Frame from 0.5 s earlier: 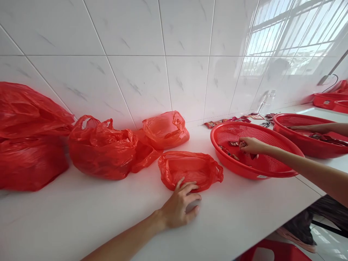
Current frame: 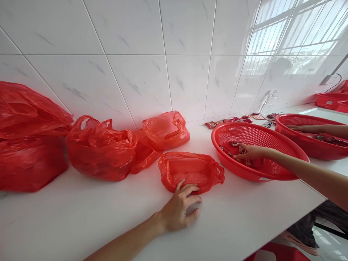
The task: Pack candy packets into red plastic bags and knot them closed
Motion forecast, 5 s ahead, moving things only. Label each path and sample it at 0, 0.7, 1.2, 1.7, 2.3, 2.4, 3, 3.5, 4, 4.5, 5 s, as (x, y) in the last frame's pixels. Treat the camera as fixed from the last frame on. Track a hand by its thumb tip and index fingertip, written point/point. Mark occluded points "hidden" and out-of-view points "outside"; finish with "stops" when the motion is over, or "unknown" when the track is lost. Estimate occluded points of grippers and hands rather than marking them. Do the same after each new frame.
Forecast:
handful of red candy packets: (239, 151) (235, 153) (230, 149) (231, 150) (239, 136) (234, 134) (188, 168) (191, 166) (184, 164) stops
left hand: (199, 211)/(202, 205) (199, 211)/(202, 205) (199, 212)/(202, 205) (198, 212)/(202, 205) (198, 211)/(202, 206) (198, 211)/(202, 206) (198, 209)/(204, 207) (191, 195)/(199, 188) (180, 176)/(184, 170) (185, 174)/(184, 166) (191, 175)/(191, 168)
right hand: (232, 158)/(235, 145) (241, 165)/(231, 160) (225, 158)/(223, 156) (230, 161)/(227, 159) (237, 138)/(237, 135) (232, 139)/(227, 132) (189, 174)/(188, 172) (196, 169)/(192, 156) (197, 165)/(192, 162) (195, 169)/(195, 173) (195, 174)/(193, 175)

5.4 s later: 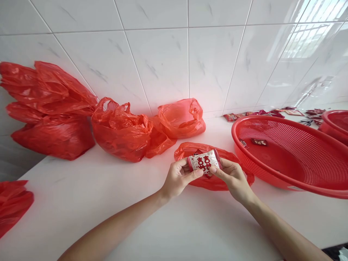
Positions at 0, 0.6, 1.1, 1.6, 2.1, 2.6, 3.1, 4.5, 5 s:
white candy packet with large red characters: (204, 162) (205, 160) (206, 157) (204, 161) (207, 162) (208, 169) stops
left hand: (205, 170)/(205, 162) (203, 168)/(200, 180) (201, 166)/(202, 177) (201, 165)/(199, 176) (206, 172)/(208, 180) (205, 169)/(205, 176) (201, 163)/(203, 169) (208, 175)/(211, 172) (205, 171)/(207, 174)
right hand: (209, 168)/(207, 171) (211, 165)/(212, 175) (215, 157)/(217, 171) (215, 156)/(217, 174) (212, 162)/(212, 173) (211, 165)/(212, 178) (207, 172)/(204, 176) (213, 163)/(207, 164) (215, 161)/(214, 168)

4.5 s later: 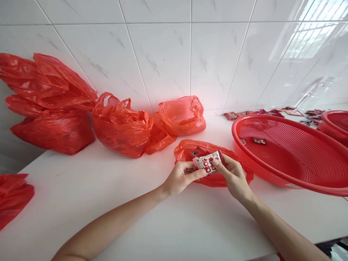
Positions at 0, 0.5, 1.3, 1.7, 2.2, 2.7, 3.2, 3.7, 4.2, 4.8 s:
white candy packet with large red characters: (208, 164) (207, 163) (208, 164) (208, 164) (206, 163) (203, 162) (198, 158) (191, 156) stops
small red-edged candy packet with white label: hidden hidden hidden hidden hidden hidden hidden hidden (200, 160) (201, 168)
left hand: (208, 171)/(211, 169) (204, 167)/(207, 170) (204, 167)/(203, 175) (203, 167)/(200, 175) (203, 164)/(194, 177) (200, 160)/(192, 173) (198, 155)/(188, 168) (189, 161)/(181, 172) (189, 162)/(183, 169) (201, 161)/(199, 169)
right hand: (213, 160)/(207, 160) (215, 158)/(214, 165) (216, 158)/(214, 164) (217, 158)/(213, 162) (211, 159)/(210, 171) (207, 160)/(213, 174) (215, 164)/(212, 158) (210, 163)/(206, 156) (205, 160)/(202, 162) (207, 164)/(207, 176)

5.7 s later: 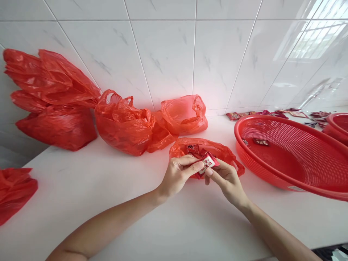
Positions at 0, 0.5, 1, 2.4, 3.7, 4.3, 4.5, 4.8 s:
red plastic bag: (206, 157) (206, 157) (206, 157) (206, 157) (184, 161) (184, 166) (174, 163) (178, 188)
small red-edged candy packet with white label: (207, 163) (205, 159) (205, 163) (208, 154) hidden hidden hidden hidden
left hand: (204, 161)/(207, 172) (209, 168)/(211, 175) (199, 155)/(198, 159) (192, 157)/(195, 155) (144, 122)/(149, 119) (134, 100)/(132, 92) (133, 104)/(137, 98) (174, 129)/(176, 122)
right hand: (206, 169)/(202, 171) (209, 165)/(205, 167) (203, 170)/(201, 173) (215, 155)/(213, 170) (210, 160)/(206, 152) (241, 128)/(232, 121) (242, 120)/(236, 109) (226, 97)/(216, 96)

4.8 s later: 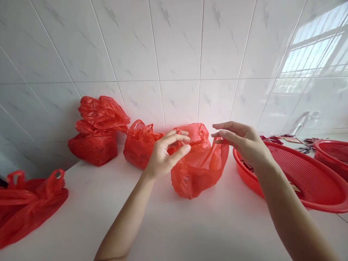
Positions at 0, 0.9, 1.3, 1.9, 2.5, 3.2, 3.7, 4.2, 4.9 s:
red plastic bag: (196, 170) (204, 164) (208, 156) (210, 157) (221, 160) (227, 156) (227, 154) (218, 156) (215, 162)
left hand: (189, 147)/(190, 143) (200, 125)/(200, 121) (180, 130)/(178, 115) (200, 196)/(196, 171) (206, 165)/(206, 163) (212, 175)/(207, 178) (216, 165)/(211, 141) (194, 130)/(191, 134) (199, 125)/(191, 132)
right hand: (218, 129)/(214, 128) (226, 132)/(215, 141) (227, 128)/(229, 135) (227, 128)/(232, 135) (246, 124)/(240, 131) (227, 129)/(230, 130) (218, 135)/(222, 138) (235, 119)/(233, 134) (220, 128)/(222, 141)

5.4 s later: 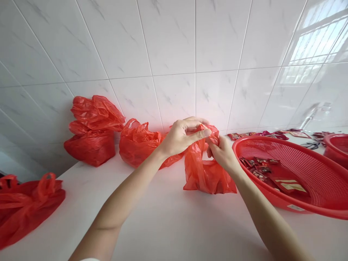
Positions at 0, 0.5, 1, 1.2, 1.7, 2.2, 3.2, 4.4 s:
red plastic bag: (208, 171) (204, 160) (207, 169) (206, 172) (208, 173) (200, 166) (196, 157) (204, 179)
left hand: (212, 130)/(210, 135) (196, 113)/(193, 123) (208, 122)/(191, 136) (210, 128)/(196, 132) (206, 146)/(197, 153) (197, 141)/(203, 141) (176, 142)/(175, 141) (206, 125)/(201, 134)
right hand: (203, 137)/(206, 143) (212, 136)/(210, 148) (200, 142)/(211, 148) (196, 152)/(213, 152) (204, 149)/(205, 151) (202, 145)/(210, 144) (231, 143)/(241, 150) unknown

